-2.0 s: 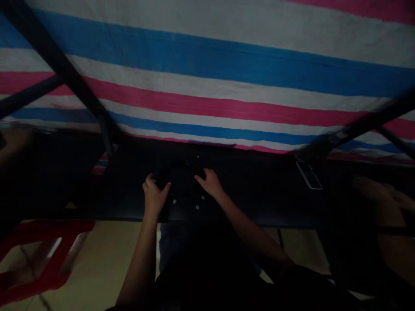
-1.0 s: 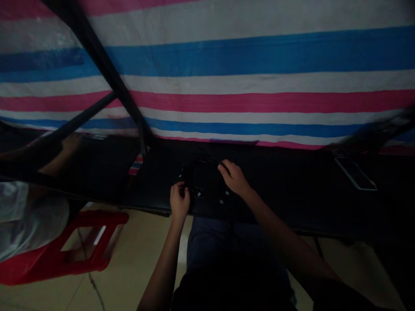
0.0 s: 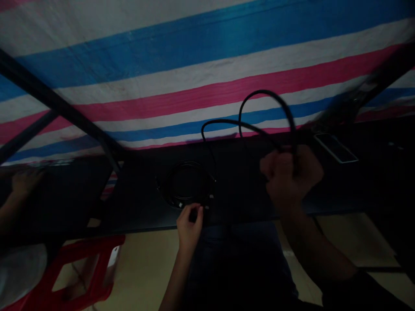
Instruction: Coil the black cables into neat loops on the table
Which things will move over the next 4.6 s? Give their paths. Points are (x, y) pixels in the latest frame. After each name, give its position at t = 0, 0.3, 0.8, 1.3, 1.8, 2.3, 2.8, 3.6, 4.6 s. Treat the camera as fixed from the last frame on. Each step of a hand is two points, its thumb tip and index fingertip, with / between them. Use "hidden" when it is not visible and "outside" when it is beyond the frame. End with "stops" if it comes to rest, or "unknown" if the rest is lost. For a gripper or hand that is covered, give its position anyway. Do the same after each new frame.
thick black cable: (254, 128) (195, 192) (195, 186) (195, 168) (219, 162) (214, 132) (220, 147) (221, 148) (198, 168)
left hand: (200, 206)/(201, 205) (197, 206)/(197, 201) (186, 213)/(183, 211) (168, 199)/(159, 191) (163, 203)/(146, 195) (228, 157)/(220, 144) (205, 145)/(211, 153) (201, 135)/(193, 156) unknown
right hand: (277, 149)/(269, 153) (202, 194)/(201, 193) (203, 182)/(206, 184) (214, 186)/(224, 193) (231, 182)/(226, 183) (234, 164)/(225, 163) (235, 157)/(227, 159) (245, 155)/(236, 162) (259, 170)/(261, 176)

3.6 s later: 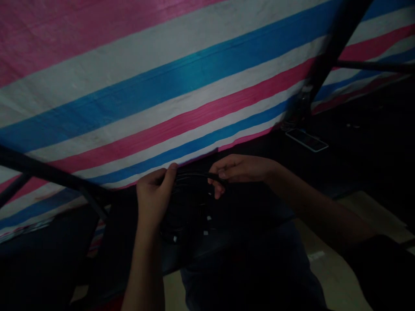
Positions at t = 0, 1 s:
thick black cable: (195, 175) (188, 194)
right hand: (215, 178)/(211, 184) (247, 180)/(250, 185)

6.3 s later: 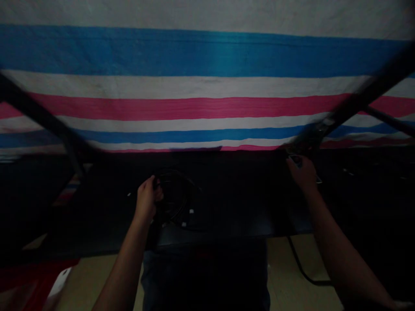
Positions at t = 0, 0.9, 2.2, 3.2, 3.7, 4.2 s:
thick black cable: (188, 180) hidden (202, 168) (120, 202) (147, 185) (165, 175)

